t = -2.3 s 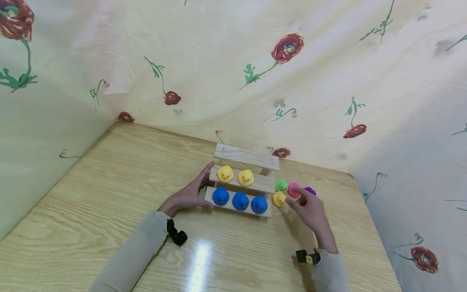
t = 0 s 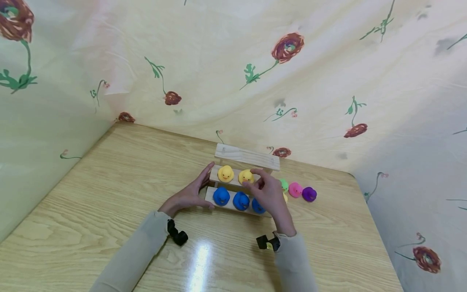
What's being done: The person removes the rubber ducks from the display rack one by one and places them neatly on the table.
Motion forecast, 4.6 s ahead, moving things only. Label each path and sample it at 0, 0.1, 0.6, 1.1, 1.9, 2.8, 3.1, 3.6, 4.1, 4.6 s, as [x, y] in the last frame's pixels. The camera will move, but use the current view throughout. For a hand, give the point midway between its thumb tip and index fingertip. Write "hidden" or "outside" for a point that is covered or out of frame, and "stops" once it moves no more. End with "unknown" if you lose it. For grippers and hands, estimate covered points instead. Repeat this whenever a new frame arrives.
yellow rubber duck: [246, 177] [246, 177] [246, 176] [247, 177] [253, 178] [269, 182] [275, 183] [283, 187] [291, 192] [297, 197]
right hand: [253, 177] [253, 177] [253, 178] [253, 178] [261, 178] [277, 182] [282, 184] [290, 187] [298, 191] [304, 196]

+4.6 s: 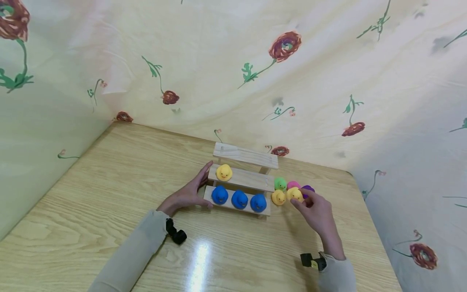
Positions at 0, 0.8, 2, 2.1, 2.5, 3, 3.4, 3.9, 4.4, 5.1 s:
right hand: [302, 194] [303, 201] [302, 203] [303, 203] [305, 199] [297, 190] [284, 183] [266, 176] [249, 172] [233, 170]

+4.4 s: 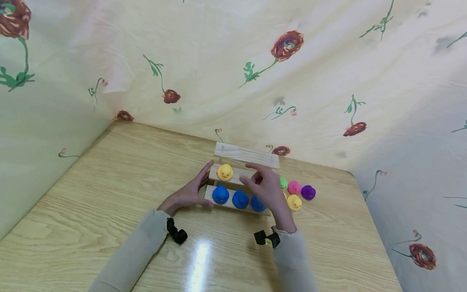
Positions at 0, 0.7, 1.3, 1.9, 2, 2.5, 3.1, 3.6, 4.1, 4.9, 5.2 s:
yellow rubber duck: [225, 172] [225, 172] [225, 172] [225, 172] [226, 172] [229, 171] [238, 173] [248, 175] [255, 177] [273, 183] [280, 186]
right hand: [250, 172] [235, 170] [231, 172] [231, 172] [232, 172] [236, 171] [246, 173] [254, 176] [263, 178] [280, 184] [288, 186]

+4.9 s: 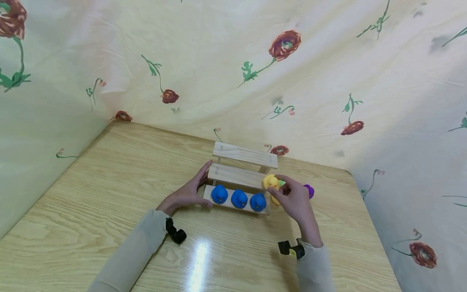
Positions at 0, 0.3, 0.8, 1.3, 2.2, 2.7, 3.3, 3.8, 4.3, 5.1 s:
yellow rubber duck: [271, 182] [278, 185] [292, 190] [305, 193] [310, 201] [307, 204] stops
right hand: [279, 183] [286, 185] [299, 189] [312, 193] [319, 202] [317, 206] [317, 206] [320, 197] [311, 192] [275, 200]

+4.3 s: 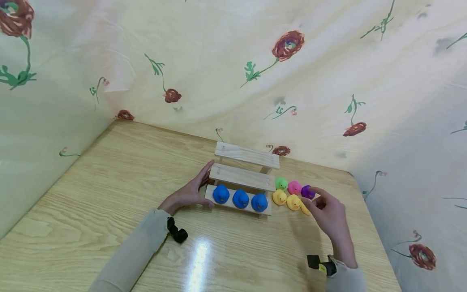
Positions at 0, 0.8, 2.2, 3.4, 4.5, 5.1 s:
blue rubber duck: [259, 203] [259, 203] [260, 201] [285, 203] [280, 211] [279, 212]
right hand: [313, 193] [276, 200] [267, 204] [292, 205] [289, 213] [288, 214]

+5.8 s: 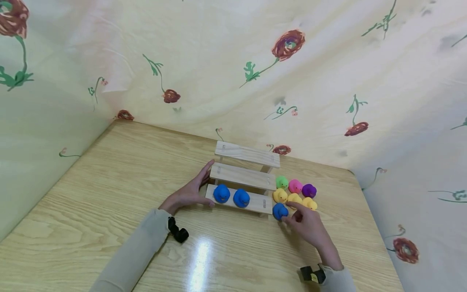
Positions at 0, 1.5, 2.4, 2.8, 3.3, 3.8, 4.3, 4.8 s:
blue rubber duck: [242, 198] [242, 198] [242, 198] [242, 198] [241, 199] [240, 199] [242, 200] [252, 200]
right hand: [291, 211] [274, 198] [256, 193] [251, 197] [248, 201] [248, 202] [250, 201] [260, 201]

